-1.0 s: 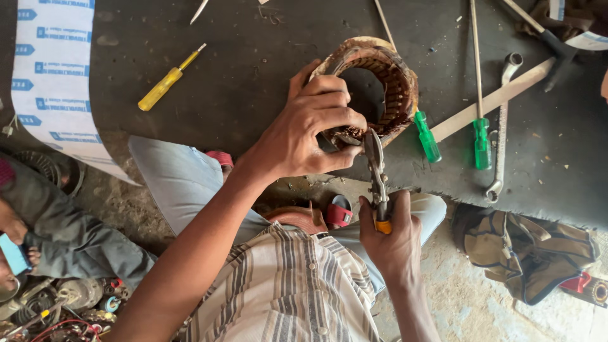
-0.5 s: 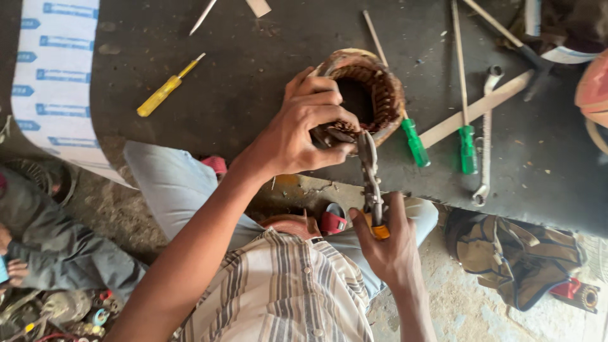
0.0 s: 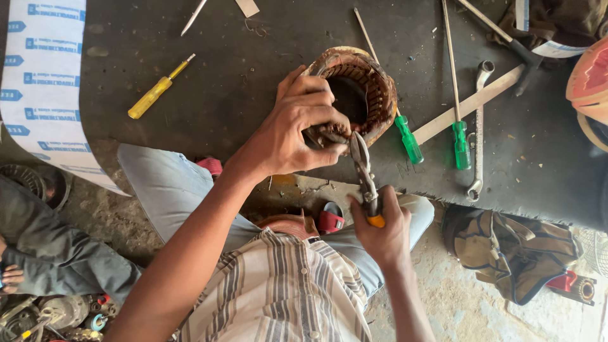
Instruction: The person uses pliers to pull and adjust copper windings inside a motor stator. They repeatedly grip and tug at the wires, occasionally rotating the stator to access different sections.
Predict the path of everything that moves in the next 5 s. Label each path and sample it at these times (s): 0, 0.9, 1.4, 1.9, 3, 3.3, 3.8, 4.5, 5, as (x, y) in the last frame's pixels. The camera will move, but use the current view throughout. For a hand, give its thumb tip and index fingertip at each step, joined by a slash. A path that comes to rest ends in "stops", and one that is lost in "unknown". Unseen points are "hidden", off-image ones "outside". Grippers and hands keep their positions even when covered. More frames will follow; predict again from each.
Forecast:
motor stator with copper windings: (345, 98) (350, 98) (362, 105) (358, 98) (346, 94) (347, 96) (344, 97) (341, 94) (346, 95)
cutting pliers with yellow and black handles: (366, 181) (372, 196) (377, 206) (373, 186) (373, 184) (367, 184) (363, 189) (367, 178) (368, 181)
left hand: (337, 154)/(342, 126) (355, 137)/(347, 113) (372, 103)/(361, 111) (354, 150)/(348, 114) (350, 148)/(348, 121) (347, 146)/(348, 122) (346, 153)/(342, 132) (346, 143)/(342, 122) (348, 148)/(342, 132)
right hand: (350, 197)/(372, 204) (357, 218)/(375, 226) (363, 230)/(380, 234) (368, 224)/(380, 211) (362, 205)/(386, 199) (356, 221)/(384, 204) (351, 206)/(373, 206) (346, 209)/(375, 198) (352, 201)/(372, 201)

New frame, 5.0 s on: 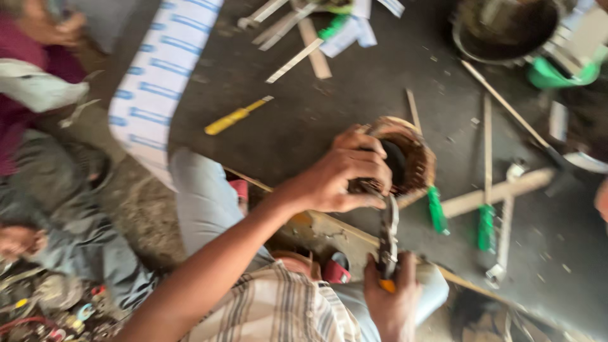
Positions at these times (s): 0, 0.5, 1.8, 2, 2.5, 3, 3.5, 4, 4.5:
cutting pliers with yellow and black handles: (389, 242) (388, 243) (390, 243) (390, 246) (391, 243) (389, 243) (395, 235) (392, 234) (413, 248)
left hand: (382, 208)/(380, 193) (381, 208)/(383, 188) (383, 207)/(385, 185) (381, 207)/(385, 184) (383, 210)/(386, 188) (383, 203)/(383, 182) (381, 204)/(385, 182) (383, 206)/(385, 183) (403, 195)/(400, 175)
right hand: (370, 257)/(389, 262) (366, 263)/(389, 272) (369, 270)/(397, 260) (368, 270)/(399, 261) (381, 258)/(393, 272) (370, 263)/(388, 277) (376, 260)/(401, 263) (375, 250)/(394, 262) (392, 264)/(409, 280)

